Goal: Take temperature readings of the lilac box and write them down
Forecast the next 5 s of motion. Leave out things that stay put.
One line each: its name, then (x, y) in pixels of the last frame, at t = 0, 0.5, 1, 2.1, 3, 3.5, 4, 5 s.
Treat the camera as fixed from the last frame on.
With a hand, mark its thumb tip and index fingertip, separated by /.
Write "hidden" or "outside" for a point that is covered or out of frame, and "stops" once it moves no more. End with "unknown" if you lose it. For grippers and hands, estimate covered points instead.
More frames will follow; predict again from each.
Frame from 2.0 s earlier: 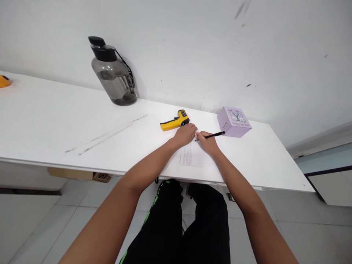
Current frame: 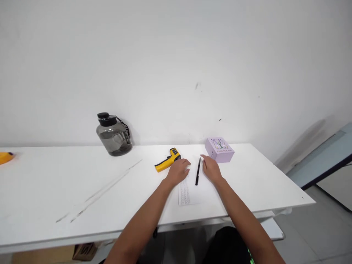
yellow infrared thermometer: (170, 159) (173, 155) (174, 155) (182, 155) (182, 157) (181, 156) (181, 156) (177, 151)
lilac box: (219, 150) (218, 147) (218, 147) (206, 146) (201, 146) (200, 146) (199, 145) (214, 141)
left hand: (187, 168)/(190, 164) (177, 154)/(173, 153) (177, 159)/(172, 156) (174, 149)/(187, 152) (178, 152)/(186, 154) (178, 152)/(187, 154) (178, 152)/(186, 154) (173, 151)/(165, 142)
right hand: (205, 159)/(201, 154) (211, 155)/(232, 147) (213, 155)/(231, 147) (216, 151)/(210, 150) (207, 154)/(203, 151) (207, 153)/(203, 152) (206, 154)/(202, 152) (217, 149)/(221, 148)

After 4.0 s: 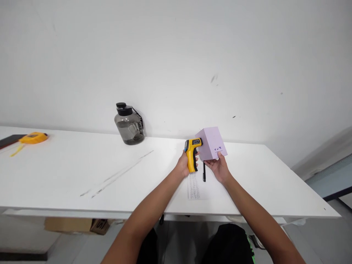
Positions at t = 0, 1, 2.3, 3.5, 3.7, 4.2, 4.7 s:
black pen: (204, 171) (204, 171) (207, 172) (209, 178) (212, 189) (215, 176) (207, 177)
lilac box: (211, 143) (227, 139) (222, 148) stops
white sheet of paper with notes: (198, 186) (198, 186) (199, 184) (202, 214) (198, 210) (202, 208) (199, 216)
left hand: (189, 148)/(197, 151) (185, 146)/(176, 137) (192, 180)/(187, 167) (198, 196)/(194, 177) (198, 197)/(193, 177) (198, 192)/(190, 173) (196, 191)/(189, 173)
right hand: (218, 152)/(213, 151) (230, 149)/(234, 147) (207, 160)/(207, 153) (208, 179)/(207, 171) (206, 180)/(207, 179) (204, 170)/(203, 179) (195, 172)/(195, 179)

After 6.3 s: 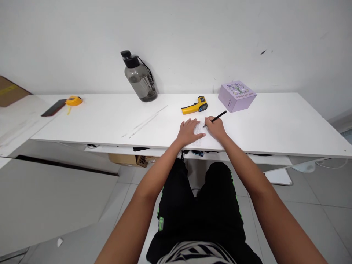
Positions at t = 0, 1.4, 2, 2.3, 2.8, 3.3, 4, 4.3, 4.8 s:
black pen: (216, 119) (216, 119) (220, 121) (211, 123) (207, 125) (206, 126) (209, 124) stops
left hand: (205, 134)/(200, 122) (205, 134)/(200, 122) (204, 134)/(200, 123) (204, 134)/(199, 123) (203, 135)/(199, 126) (204, 136)/(199, 125) (203, 133)/(202, 128) stops
right hand: (206, 118)/(206, 125) (207, 119)/(208, 126) (210, 114)/(208, 118) (213, 119)/(208, 110) (212, 120)/(208, 113) (207, 118)/(209, 112) (213, 117)/(214, 110) (213, 117)/(213, 110) (212, 117)/(209, 116)

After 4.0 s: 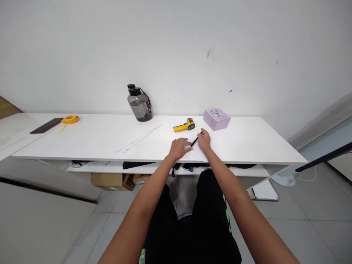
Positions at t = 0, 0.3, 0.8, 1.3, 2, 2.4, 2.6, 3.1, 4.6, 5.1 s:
black pen: (196, 139) (197, 141) (197, 140) (198, 141) (197, 141) (196, 140) (194, 138) (190, 134) stops
yellow infrared thermometer: (186, 126) (186, 126) (186, 126) (186, 126) (186, 126) (186, 126) (186, 126) (185, 123) (179, 122) (178, 122)
lilac box: (217, 119) (217, 119) (217, 119) (217, 119) (217, 119) (217, 119) (217, 119) (217, 119) (196, 112) (194, 112)
left hand: (192, 148)/(192, 144) (193, 148)/(192, 143) (192, 146)/(191, 143) (194, 148)/(191, 143) (193, 147)/(191, 143) (192, 146)/(189, 141) (184, 137)/(183, 133) (184, 129)/(184, 122) (178, 118)/(184, 120) (180, 119)/(183, 121)
right hand: (200, 134)/(201, 129) (200, 135)/(200, 129) (199, 134)/(197, 134) (200, 135)/(197, 134) (199, 135)/(196, 135) (199, 134)/(196, 131) (197, 133)/(195, 130) (202, 127)/(203, 122) (198, 117)/(199, 119) (196, 118)/(199, 120)

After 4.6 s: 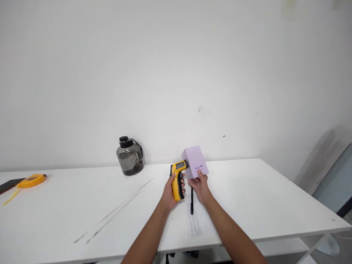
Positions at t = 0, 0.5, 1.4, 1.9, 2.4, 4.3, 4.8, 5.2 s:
black pen: (192, 200) (192, 200) (192, 200) (192, 200) (192, 200) hidden (203, 188) (204, 188)
lilac box: (195, 162) (193, 163) (193, 164) (202, 165) (207, 166) stops
left hand: (176, 172)/(183, 174) (178, 173)/(182, 175) (180, 174)/(182, 176) (181, 178)/(176, 176) (186, 185)/(177, 180) (187, 188)/(182, 177) stops
right hand: (199, 169)/(199, 170) (197, 171)/(200, 171) (198, 171)/(199, 171) (199, 174)/(213, 164) (201, 175)/(213, 166) unknown

